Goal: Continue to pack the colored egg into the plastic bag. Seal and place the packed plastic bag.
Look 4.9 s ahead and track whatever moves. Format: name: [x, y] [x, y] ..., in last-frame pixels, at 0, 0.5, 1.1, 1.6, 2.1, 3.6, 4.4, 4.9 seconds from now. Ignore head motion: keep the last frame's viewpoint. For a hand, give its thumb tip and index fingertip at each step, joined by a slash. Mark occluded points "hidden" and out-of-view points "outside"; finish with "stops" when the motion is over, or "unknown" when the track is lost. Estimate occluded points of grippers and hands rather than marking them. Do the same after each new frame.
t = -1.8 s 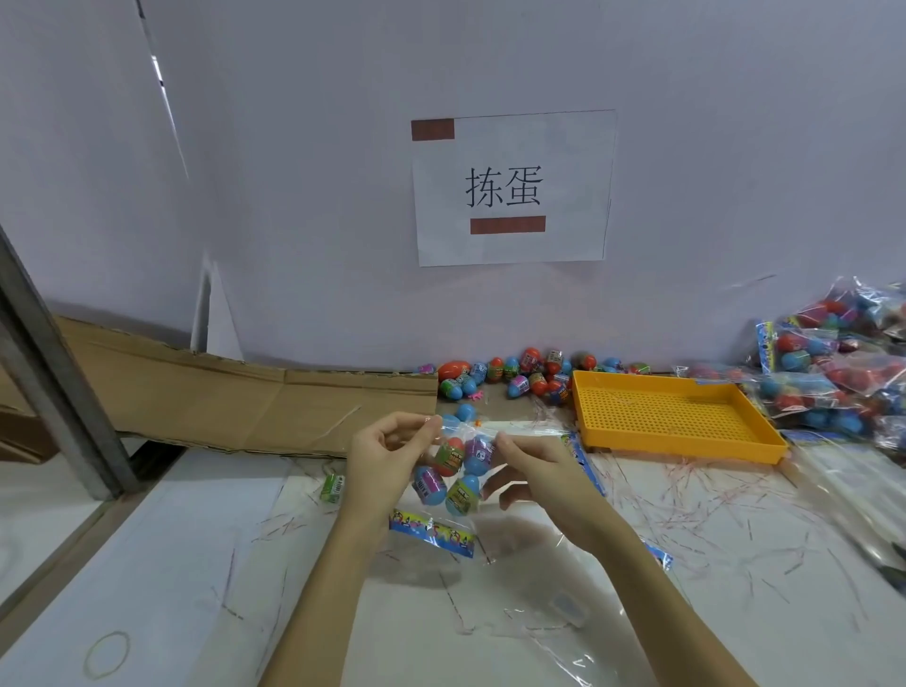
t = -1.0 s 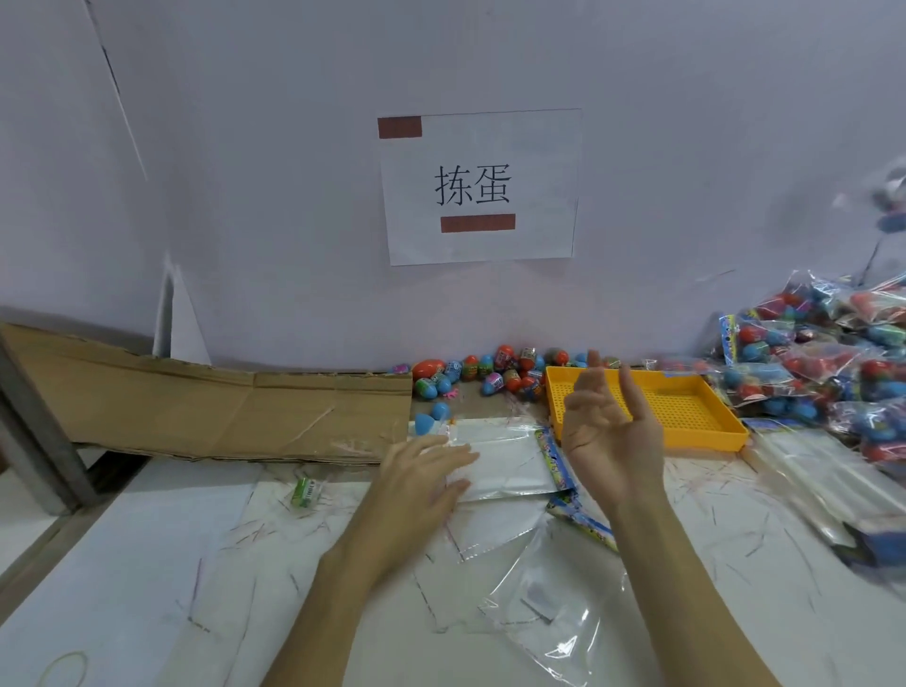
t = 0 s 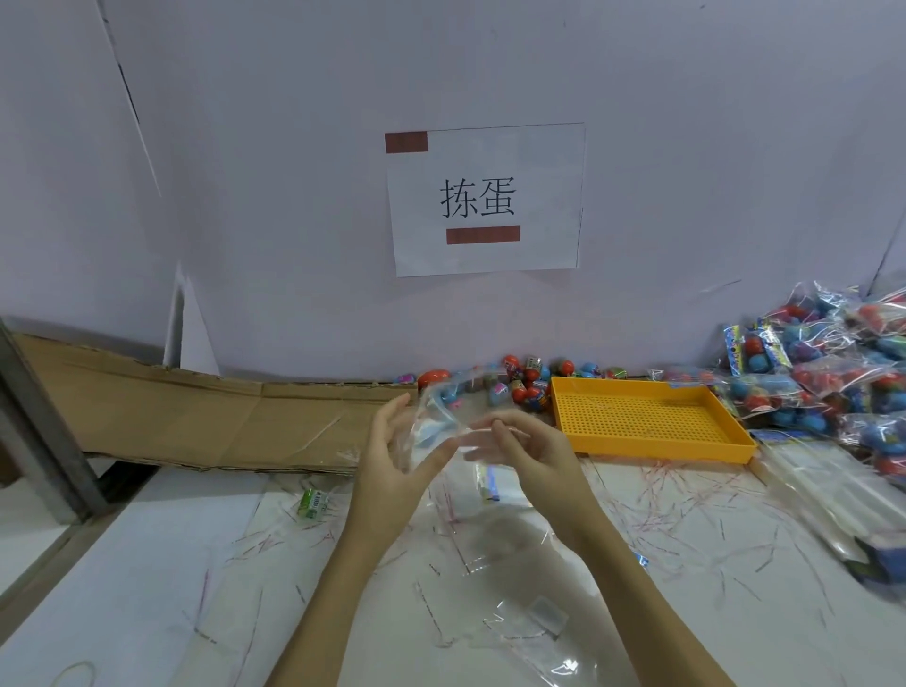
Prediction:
clear plastic bag with blue header: [462, 418] [525, 437] [453, 474] [443, 487] [435, 518] [447, 455] [445, 452] [457, 463]
left hand: [453, 440]/[421, 397] [437, 478]/[428, 409] [419, 429]/[411, 425] [443, 447]/[437, 454] [455, 455]/[444, 472] [430, 473]/[440, 445] [451, 463]/[431, 417] [452, 488]/[460, 439]
right hand: [493, 425]/[474, 426] [567, 405]/[543, 401] [493, 431]/[475, 448] [546, 438]/[521, 407] [443, 457]/[451, 463] [481, 439]/[470, 435] [465, 450]/[451, 455] [437, 475]/[422, 483]

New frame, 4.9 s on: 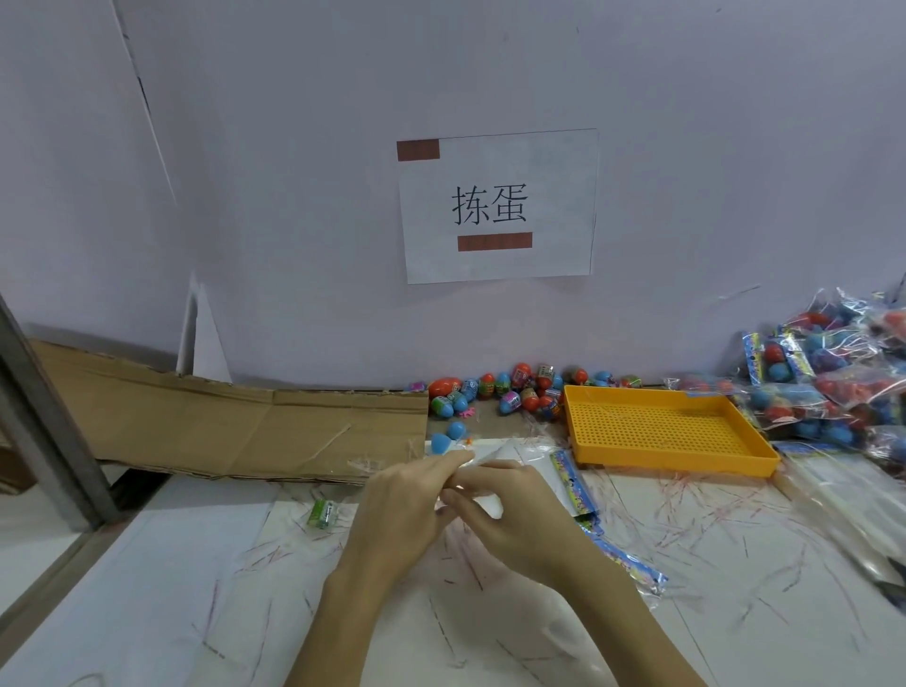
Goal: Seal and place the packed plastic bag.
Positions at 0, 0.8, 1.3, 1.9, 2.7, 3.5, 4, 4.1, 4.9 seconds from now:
clear plastic bag with blue header: [470, 475] [422, 478] [432, 485] [448, 515] [440, 517] [419, 473] [431, 471] [430, 470] [445, 477]
red egg with blue wrapper: hidden hidden [521, 393] [464, 453] [441, 490] [402, 471] [427, 479] [426, 479] [435, 472]
left hand: [464, 499]/[472, 450] [452, 473]/[425, 442] [464, 485]/[439, 454] [491, 498]/[465, 446] [468, 489]/[469, 457] [452, 453]/[428, 439] [440, 470]/[428, 435] [439, 469]/[427, 436] [471, 471]/[452, 430]
right hand: [449, 487]/[434, 495] [538, 412]/[536, 400] [513, 399]/[522, 377] [464, 466]/[466, 433] [452, 464]/[420, 488] [508, 396]/[497, 385] [508, 420]/[501, 393] [507, 419]/[500, 392] [481, 425]/[484, 394]

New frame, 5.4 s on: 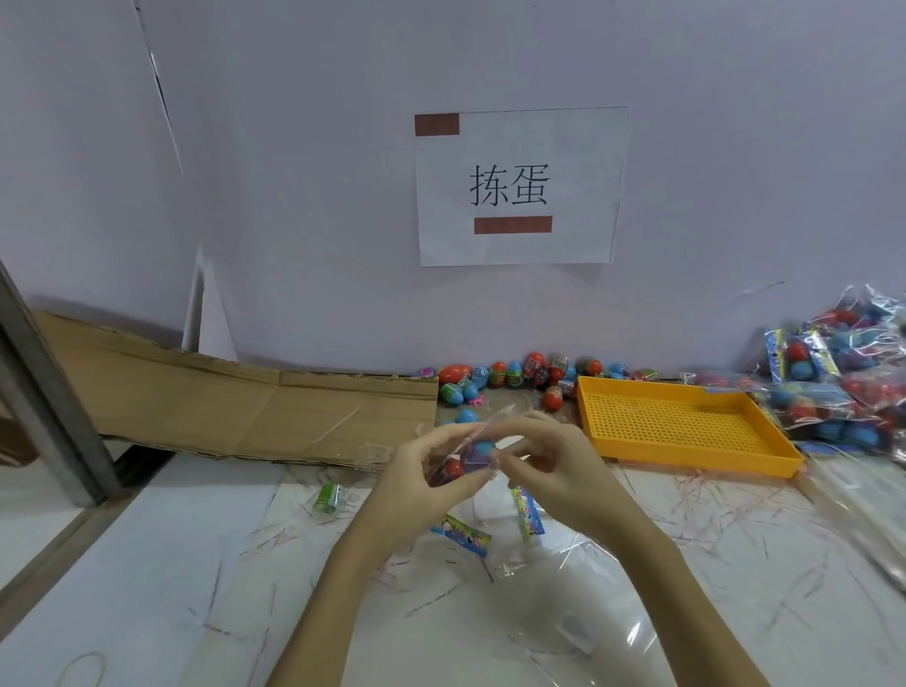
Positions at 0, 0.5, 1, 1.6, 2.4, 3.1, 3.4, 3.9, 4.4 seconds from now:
clear plastic bag with blue header: [464, 484] [447, 490] [453, 437] [451, 437] [441, 465] [443, 474] [441, 485] [450, 488] [453, 503]
red egg with blue wrapper: [450, 469] [451, 441] [452, 415] [447, 415] [420, 470] [422, 474] [425, 477] [431, 481] hidden
blue egg with purple wrapper: [480, 455] [454, 493] [455, 447] [452, 450] [438, 475] [440, 499] [439, 506] [454, 507] [457, 513]
red egg with orange wrapper: [552, 399] [552, 399] [552, 399] [552, 399] [552, 399] [542, 381] [508, 387] [489, 420] [439, 469]
left hand: [490, 466]/[486, 418] [467, 454]/[454, 419] [442, 423]/[463, 420] [446, 424]/[460, 416] [474, 478]/[449, 431] [474, 473]/[445, 430] [474, 461]/[445, 434] [494, 479]/[463, 419] [481, 472]/[473, 435]
right hand: [490, 451]/[471, 433] [465, 478]/[452, 476] [470, 447]/[473, 435] [470, 444]/[469, 413] [485, 426]/[471, 385] [538, 390]/[530, 375] [496, 388]/[502, 358] [491, 425]/[478, 401] [456, 451]/[445, 444]

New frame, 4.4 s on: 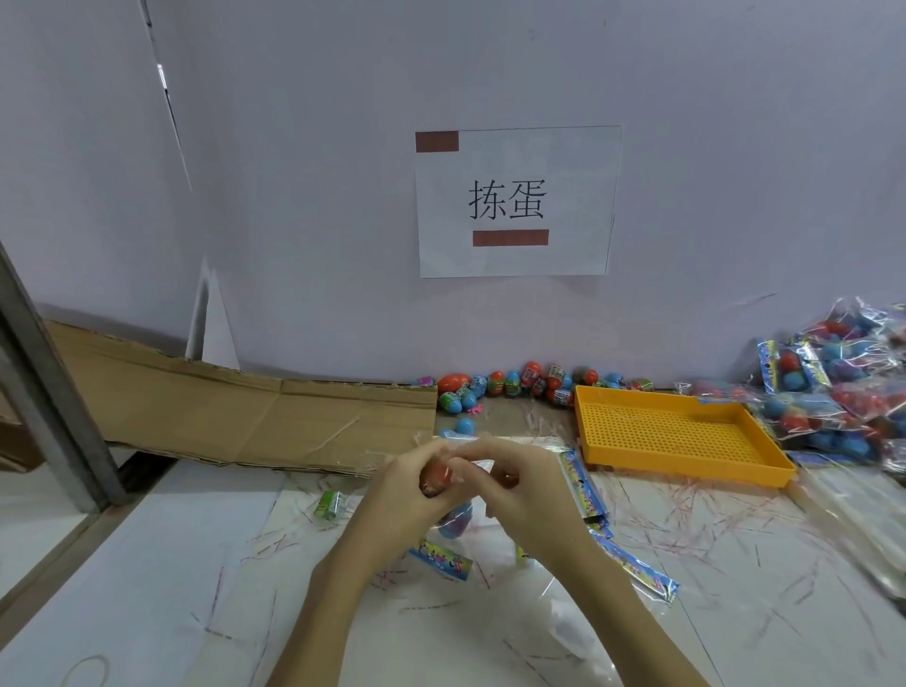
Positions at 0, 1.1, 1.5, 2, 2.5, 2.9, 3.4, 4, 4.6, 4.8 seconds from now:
clear plastic bag with blue header: [450, 510] [400, 466] [418, 468] [434, 477] [447, 474] [443, 473] [448, 491] [437, 465] [454, 491] [460, 499]
red egg with blue wrapper: hidden [397, 486] [413, 490] hidden hidden hidden [429, 502] [424, 491] [441, 513] [448, 519]
blue egg with purple wrapper: [454, 520] [420, 466] [440, 473] [448, 494] [460, 492] [455, 489] [460, 504] [457, 480] [472, 510] [478, 515]
red egg with orange wrapper: [437, 476] [381, 448] [396, 451] [415, 459] [431, 465] [426, 460] [421, 460] [416, 459] [435, 477] [441, 484]
blue egg with green wrapper: [450, 404] [450, 404] [471, 402] [504, 401] [472, 425] [461, 445] [461, 468] [444, 443] [465, 475] [471, 480]
left hand: [478, 479]/[470, 444] [413, 444]/[396, 427] [425, 446]/[420, 433] [455, 460]/[438, 438] [470, 469]/[463, 432] [456, 461]/[459, 427] [454, 445]/[460, 423] [430, 429]/[430, 431] [435, 433]/[438, 433] [427, 438]/[435, 433]
right hand: [454, 459]/[443, 452] [457, 406]/[441, 398] [446, 403]/[448, 408] [505, 400]/[508, 385] [478, 437]/[463, 407] [471, 449]/[446, 431] [465, 450]/[447, 437] [463, 443]/[455, 452] [476, 435]/[469, 441] [489, 439]/[483, 433]

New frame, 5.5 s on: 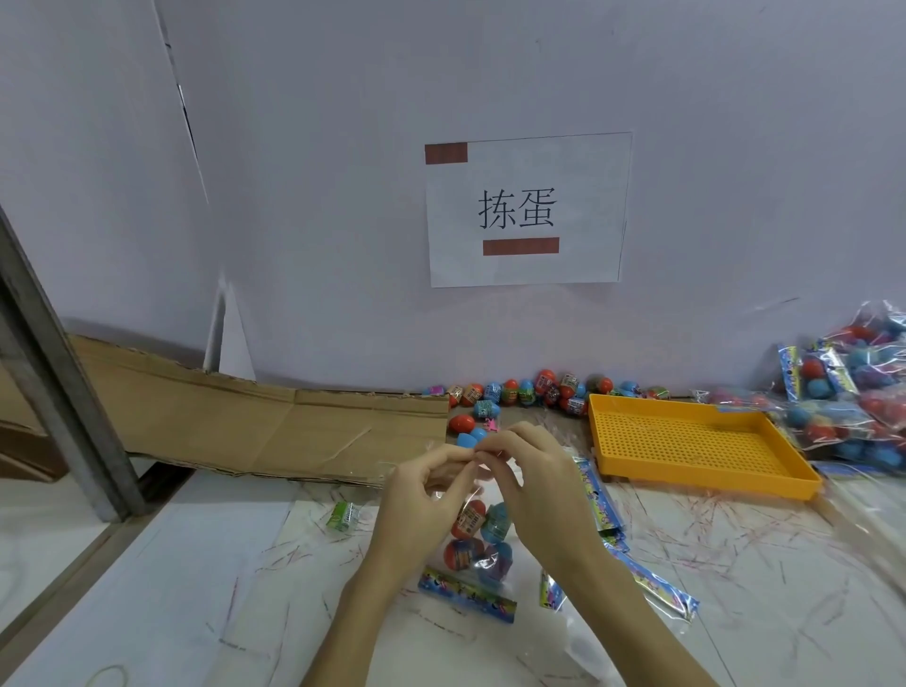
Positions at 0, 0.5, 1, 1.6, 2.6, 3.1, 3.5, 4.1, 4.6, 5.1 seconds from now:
clear plastic bag with blue header: [476, 538] [469, 543] [416, 502] [432, 515] [489, 511] [494, 520] [495, 523] [495, 526] [497, 519] [492, 530]
red egg with blue wrapper: [463, 554] [456, 555] [404, 520] [424, 533] [478, 528] [482, 536] [484, 543] [485, 542] [490, 538] [488, 548]
blue egg with purple wrapper: [494, 562] [486, 566] [433, 510] [452, 530] [507, 520] [511, 529] [513, 533] [514, 531] [515, 524] [508, 518]
red egg with orange wrapper: [469, 518] [462, 520] [402, 487] [421, 497] [467, 496] [471, 502] [472, 506] [473, 506] [474, 505] [460, 525]
blue egg with green wrapper: [497, 523] [490, 524] [429, 478] [449, 494] [494, 488] [497, 497] [500, 500] [500, 499] [499, 495] [481, 502]
left hand: [474, 467]/[481, 452] [473, 469]/[479, 456] [384, 441]/[394, 437] [411, 448]/[417, 444] [447, 462]/[450, 448] [450, 467]/[451, 455] [450, 476]/[450, 458] [436, 487]/[454, 477] [462, 484]/[444, 461] [480, 467]/[484, 458]
right hand: [485, 452]/[480, 450] [484, 455]/[480, 453] [628, 431]/[626, 429] [689, 440]/[695, 437] [513, 458]/[506, 453] [518, 460]/[509, 454] [523, 464]/[514, 449] [530, 471]/[516, 466] [506, 473]/[507, 464] [482, 462]/[479, 439]

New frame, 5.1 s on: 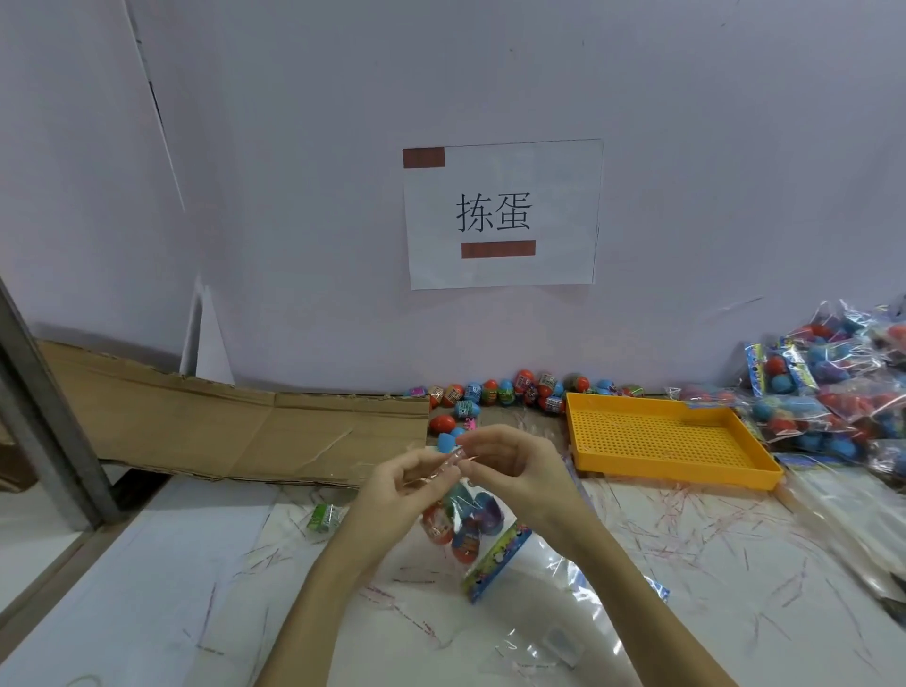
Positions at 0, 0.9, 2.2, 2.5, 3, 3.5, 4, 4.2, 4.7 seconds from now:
clear plastic bag with blue header: [470, 527] [464, 493] [441, 476] [445, 488] [445, 481] [443, 483] [454, 510] [449, 503] [473, 456]
red egg with blue wrapper: [466, 544] [477, 502] [433, 456] [435, 477] [435, 471] [435, 470] [444, 517] [436, 507] hidden
blue egg with purple wrapper: [486, 514] [467, 468] [438, 490] [433, 512] [431, 502] [453, 498] [477, 521] [467, 513] hidden
red egg with orange wrapper: [439, 523] [446, 515] [461, 452] [467, 477] [466, 469] [462, 448] [452, 477] [445, 476] hidden
blue egg with green wrapper: [459, 500] [440, 485] [468, 482] [468, 508] [466, 498] [471, 474] [479, 482] [473, 479] hidden
left hand: [458, 465]/[462, 456] [424, 455]/[428, 463] [421, 446]/[429, 449] [432, 447]/[427, 452] [422, 446]/[419, 449] [398, 438]/[413, 438] [446, 465]/[443, 463] [442, 458]/[436, 459] [496, 506]/[484, 478]
right hand: [460, 461]/[457, 438] [487, 440]/[479, 449] [475, 448]/[466, 458] [473, 453]/[455, 462] [472, 443]/[456, 449] [470, 468]/[460, 445] [478, 456]/[463, 491] [481, 451]/[457, 473] [491, 451]/[483, 440]

